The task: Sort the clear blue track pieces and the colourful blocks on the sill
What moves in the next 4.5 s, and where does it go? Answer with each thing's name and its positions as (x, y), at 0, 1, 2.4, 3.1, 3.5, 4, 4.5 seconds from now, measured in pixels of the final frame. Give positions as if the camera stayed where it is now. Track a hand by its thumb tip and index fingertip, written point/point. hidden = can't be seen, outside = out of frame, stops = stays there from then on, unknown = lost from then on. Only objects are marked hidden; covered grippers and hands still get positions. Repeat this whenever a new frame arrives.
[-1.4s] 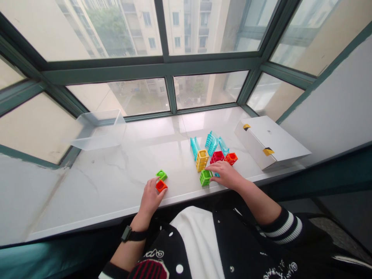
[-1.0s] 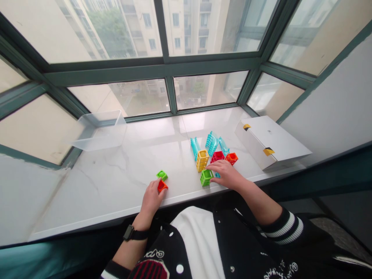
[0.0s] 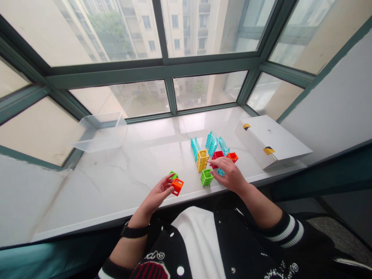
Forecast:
orange cube block: (177, 186) (194, 184) hidden (236, 149) stops
left hand: (174, 187)/(174, 175) (187, 181)/(190, 174) (176, 179)/(172, 170) (178, 180)/(176, 173) stops
right hand: (212, 171)/(207, 163) (195, 190)/(190, 179) unknown

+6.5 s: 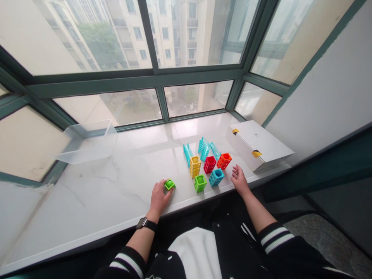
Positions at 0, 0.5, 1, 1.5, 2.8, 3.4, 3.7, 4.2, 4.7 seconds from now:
green cube block: (169, 184) (172, 180) (196, 177) (202, 178) stops
left hand: (172, 188)/(168, 181) (169, 181)/(171, 176) (199, 182)/(192, 168) (203, 188)/(198, 174) (199, 190)/(199, 178) (201, 189)/(199, 180) (200, 189)/(199, 180) (200, 189)/(198, 179) (176, 189)/(176, 181)
right hand: (230, 176)/(235, 164) (235, 169)/(238, 160) (199, 181)/(197, 168) (205, 184)/(201, 169) (206, 181)/(198, 171) stops

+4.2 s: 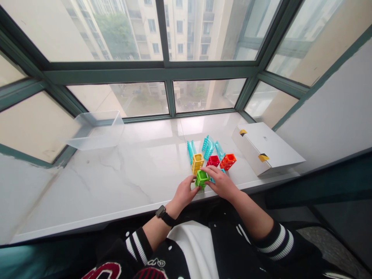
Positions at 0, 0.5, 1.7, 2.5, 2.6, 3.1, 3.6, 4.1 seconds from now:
left hand: (200, 187)/(199, 177) (177, 185)/(177, 177) stops
right hand: (207, 180)/(199, 169) (207, 180)/(200, 169) (207, 181)/(200, 168) (239, 171)/(237, 171) (235, 172)/(233, 172) (225, 176)/(224, 175) stops

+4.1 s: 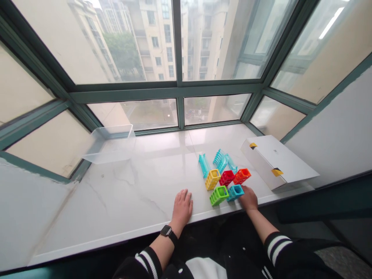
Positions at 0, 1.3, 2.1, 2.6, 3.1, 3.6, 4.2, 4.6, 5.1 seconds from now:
green cube block: (222, 192) (222, 192) (219, 190) (221, 198) (196, 200) (197, 199) (192, 190) (194, 189) (196, 196)
green cube block: (219, 196) (219, 196) (217, 196) (214, 199) (188, 200) (183, 189) (185, 186) (185, 181) (185, 181)
green cube block: (215, 199) (215, 199) (214, 200) (205, 199) (183, 200) (180, 197) (177, 194) (175, 197) (174, 198)
green cube block: (213, 201) (213, 201) (213, 203) (199, 201) hidden hidden hidden hidden hidden
left hand: (190, 201)/(191, 194) (190, 199)/(192, 193) (190, 200)/(192, 194) (198, 208)/(194, 191) (185, 204)/(187, 193) (181, 194)/(180, 185) (179, 194)/(176, 186) (175, 199)/(176, 191) (174, 202)/(174, 189)
right hand: (239, 191)/(236, 189) (260, 189)/(256, 188) (223, 197)/(215, 187) (224, 203)/(216, 192) (198, 206)/(192, 196) (198, 202)/(193, 190) (191, 194)/(185, 184) (193, 193)/(189, 180) (197, 199)/(194, 187)

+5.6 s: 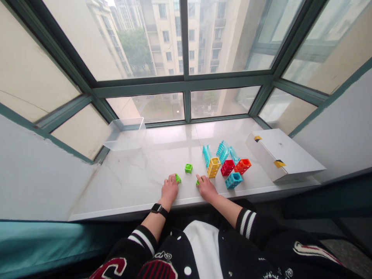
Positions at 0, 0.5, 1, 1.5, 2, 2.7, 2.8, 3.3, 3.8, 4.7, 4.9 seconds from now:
green cube block: (177, 179) (178, 175) (176, 172) (173, 169) stops
blue cube block: (237, 178) (237, 178) (237, 178) (237, 178) (240, 179) (208, 181) (208, 183) (213, 186) (207, 186) (213, 184) (213, 184)
blue cube block: (232, 181) (232, 181) (232, 181) (232, 181) (234, 181) (187, 178) (188, 175) stops
blue cube block: (228, 184) (228, 184) (228, 184) (229, 184) (229, 183) hidden hidden hidden hidden (158, 182) (158, 182)
left hand: (176, 182)/(176, 174) (177, 180)/(177, 171) (177, 176)/(173, 169) (175, 172)/(167, 164) (181, 183)/(176, 171) (187, 182)/(186, 174) (187, 180)/(187, 171) (189, 182)/(187, 173) (164, 178)/(162, 178) (154, 185)/(154, 180) (171, 184)/(171, 179)
right hand: (199, 185)/(197, 175) (199, 185)/(196, 175) (198, 186)/(196, 176) (207, 182)/(202, 174) (237, 181)/(235, 173) (208, 187)/(210, 179) (208, 189)/(210, 181) (213, 192)/(214, 184) (208, 193)/(208, 185) (217, 169)/(213, 158) (217, 166)/(210, 159)

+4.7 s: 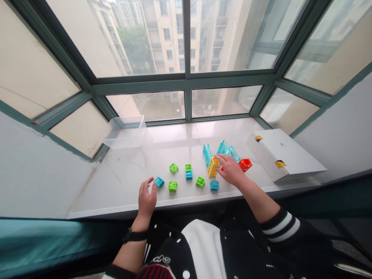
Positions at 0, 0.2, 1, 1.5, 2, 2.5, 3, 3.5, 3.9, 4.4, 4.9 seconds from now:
yellow cube block: (216, 160) (216, 162) (201, 172) (208, 172) (209, 172) (202, 174) (202, 176) (196, 190) (196, 187) (197, 182) (200, 176)
yellow cube block: (214, 166) (214, 167) (194, 174) (200, 173) (201, 173) (194, 175) (179, 160) (181, 161) (180, 165) stops
yellow cube block: (212, 170) (212, 171) (188, 182) (191, 187) (188, 188) (188, 188) (188, 188) (188, 188) (188, 188) (185, 190) hidden
yellow cube block: (210, 174) (210, 175) hidden hidden hidden (170, 173) stops
left hand: (154, 184)/(154, 179) (171, 183)/(172, 178) (189, 183)/(187, 176) (192, 190)/(191, 181) (177, 174)/(174, 169) (186, 177)/(185, 168) (180, 163)/(178, 156) (180, 163)/(178, 158) (183, 175)/(182, 168) (182, 188)/(189, 181) (187, 189)/(190, 180)
right hand: (218, 168)/(214, 157) (218, 165)/(211, 158) (204, 177)/(204, 169) (210, 177)/(210, 169) (210, 178)/(211, 170) (204, 180)/(203, 172) (204, 180)/(205, 173) (202, 193)/(196, 185) (202, 191)/(195, 184) (200, 187)/(197, 179) (198, 180)/(200, 172)

